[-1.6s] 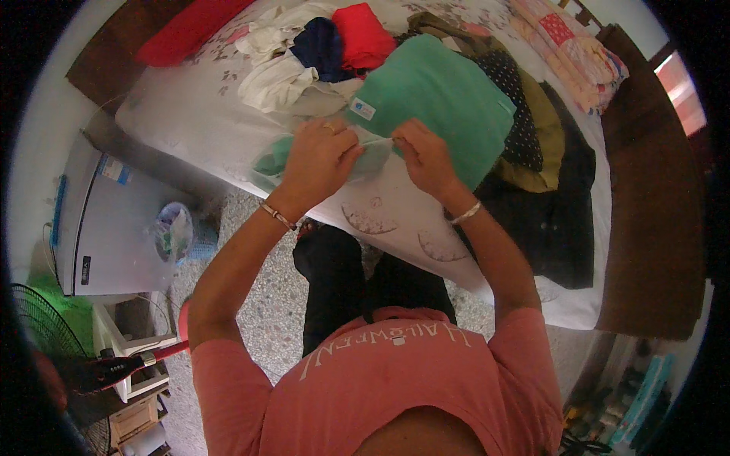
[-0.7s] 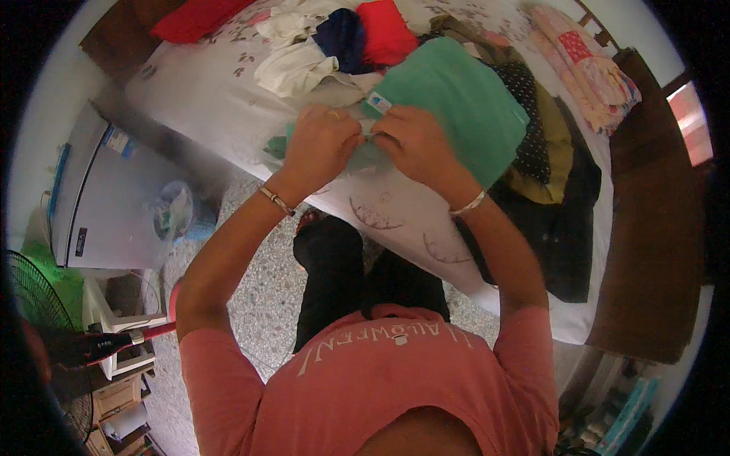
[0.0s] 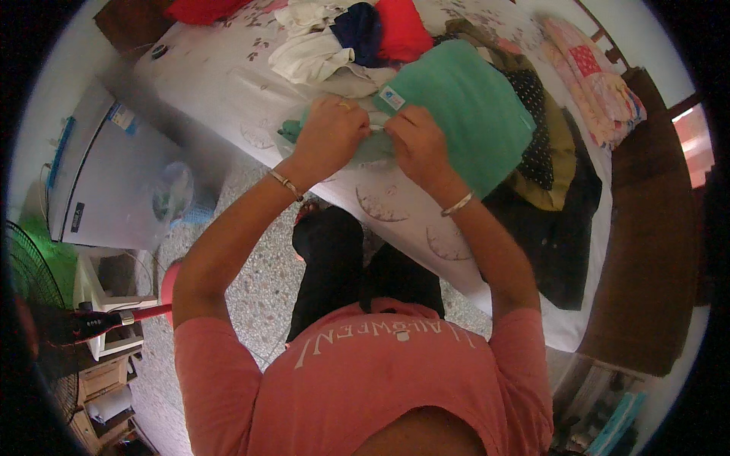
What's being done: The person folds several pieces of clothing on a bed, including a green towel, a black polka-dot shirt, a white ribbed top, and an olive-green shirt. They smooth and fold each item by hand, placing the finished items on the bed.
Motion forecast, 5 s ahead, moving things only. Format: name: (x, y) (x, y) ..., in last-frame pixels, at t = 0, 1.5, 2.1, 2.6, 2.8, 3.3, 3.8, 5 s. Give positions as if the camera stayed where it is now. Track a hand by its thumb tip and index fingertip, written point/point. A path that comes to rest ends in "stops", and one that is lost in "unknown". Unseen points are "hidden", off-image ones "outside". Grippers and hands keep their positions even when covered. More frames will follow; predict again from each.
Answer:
clear plastic bag of green towels: (340, 139) (349, 151) (354, 152) (362, 160) (363, 160) (348, 157) (347, 159) (347, 165)
left hand: (366, 131)/(361, 127) (380, 150)/(381, 139) (395, 150)/(391, 143) (357, 146)/(354, 144) (356, 145)/(354, 141) (331, 167)/(331, 137) (332, 165)/(333, 144) (327, 161)/(332, 150)
right hand: (397, 133)/(392, 128) (385, 153)/(386, 145) (406, 146)/(406, 142) (405, 143)/(407, 142) (401, 143)/(404, 141) (380, 144)/(374, 138) (362, 166)/(361, 142) (371, 160)/(361, 150)

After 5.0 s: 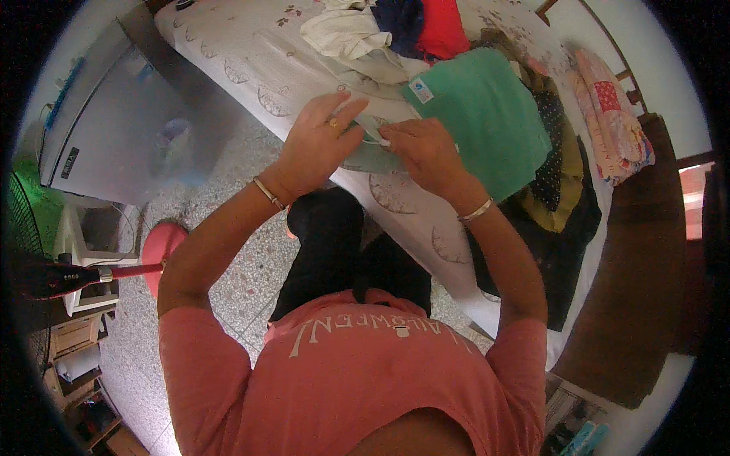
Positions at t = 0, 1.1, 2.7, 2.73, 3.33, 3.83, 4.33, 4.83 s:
clear plastic bag of green towels: (370, 148) (378, 130) (371, 150) (370, 149) (373, 142) (383, 139) (388, 135) (390, 132)
left hand: (350, 141)/(358, 130) (362, 178)/(363, 174) (360, 207)/(359, 202) (360, 207)/(359, 203) (360, 198)/(359, 195) (358, 175)/(368, 168) (361, 166)/(373, 160) (364, 160)/(370, 156)
right hand: (393, 148)/(385, 136) (392, 166)/(389, 148) (347, 122)/(351, 102) (347, 122)/(351, 102) (358, 139)/(346, 112) (396, 185)/(393, 160) (394, 166)/(388, 149) (407, 166)/(405, 155)

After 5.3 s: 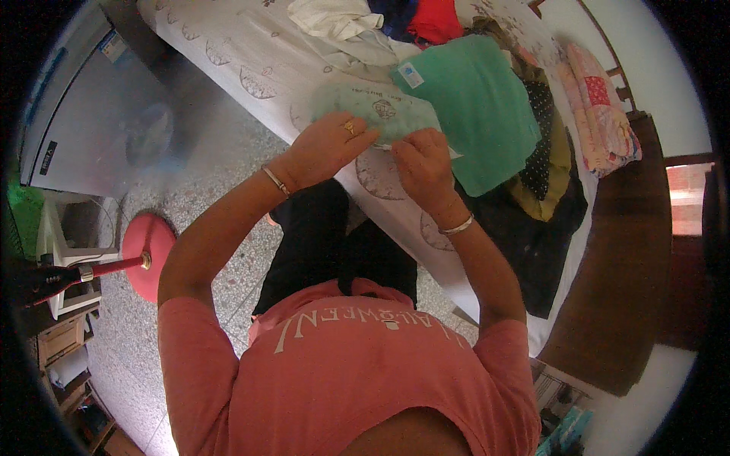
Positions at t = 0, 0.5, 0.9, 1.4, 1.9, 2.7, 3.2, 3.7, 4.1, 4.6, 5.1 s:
clear plastic bag of green towels: (379, 115) (378, 116) (377, 117) (377, 118) (358, 129) (365, 130) (363, 134) (362, 141) stops
left hand: (351, 148)/(373, 134) (351, 148)/(369, 137) (360, 155)/(376, 142) (363, 160)/(373, 149) (347, 180)/(356, 168) (346, 157)/(334, 115) (344, 163)/(334, 126) (326, 179)/(335, 181) (361, 170)/(366, 191) (343, 168)/(348, 181) (303, 157)/(310, 168)
right hand: (400, 153)/(400, 152) (382, 150)/(386, 150) (394, 153)/(394, 148) (401, 154)/(396, 150) (349, 93)/(352, 88) (333, 95)/(336, 89) (322, 117)/(317, 100) (314, 132)/(314, 97) stops

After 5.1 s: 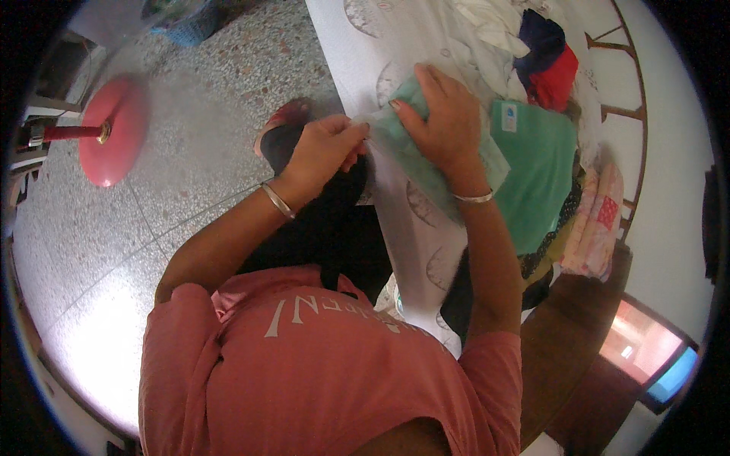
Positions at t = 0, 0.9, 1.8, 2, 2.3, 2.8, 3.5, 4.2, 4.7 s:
clear plastic bag of green towels: (436, 148) (458, 161) (527, 185) (495, 153) (496, 158) (487, 156) (516, 245) (520, 272) (511, 291)
left hand: (365, 124)/(363, 139) (410, 99)/(381, 101) (478, 120)/(511, 98) (469, 144)/(492, 114) (463, 140)/(481, 101) (446, 84)/(427, 55) (470, 149)/(475, 116) (475, 96)/(469, 112) (473, 134)/(461, 137)
right hand: (399, 103)/(421, 68) (489, 166)/(506, 160) (504, 179)/(531, 161) (472, 147)/(498, 131) (466, 152)/(496, 139) (500, 170)/(491, 162) (519, 228)/(523, 210) (517, 239)/(517, 222) (506, 254)/(493, 241)

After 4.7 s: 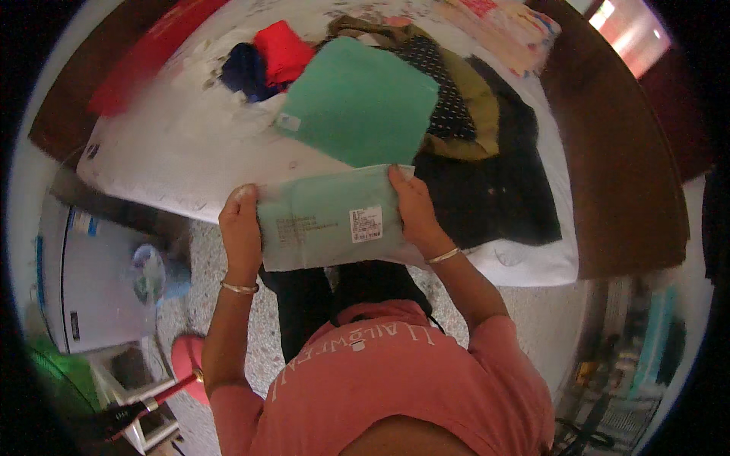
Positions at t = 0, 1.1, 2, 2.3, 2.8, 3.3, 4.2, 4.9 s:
clear plastic bag of green towels: (331, 218) (552, 196) stops
left hand: (248, 188)/(260, 188) (366, 156)/(365, 154) (359, 136)/(359, 132) (377, 152)/(374, 143) (369, 145)/(366, 136) (380, 160)/(379, 152) (371, 162)/(374, 152) (379, 165)/(384, 147)
right hand: (392, 169)/(379, 176) (570, 245)/(576, 243) (392, 162)/(395, 166) (390, 158)/(388, 166) (391, 156)/(387, 162) stops

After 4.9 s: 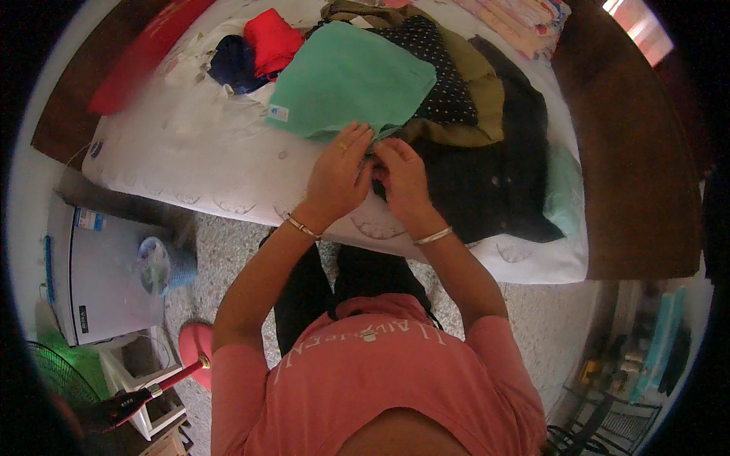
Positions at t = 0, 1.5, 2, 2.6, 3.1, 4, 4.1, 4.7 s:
stack of green towels: (350, 83) (332, 99) (455, 81) (520, 79) (421, 209) (527, 84) (518, 93) (421, 191)
left hand: (366, 155)/(371, 135) (187, 50)/(199, 42) outside (354, 23)/(370, 3) (324, 249)/(336, 242) (337, 37)/(349, 17) (330, 55)/(341, 34) (322, 234)/(331, 228)
right hand: (379, 143)/(376, 148) (474, 56)/(487, 34) (561, 107)/(567, 99) (641, 158)/(648, 155) (472, 297)/(462, 278) (618, 170)/(624, 154) (616, 187)/(624, 171) (466, 273)/(472, 256)

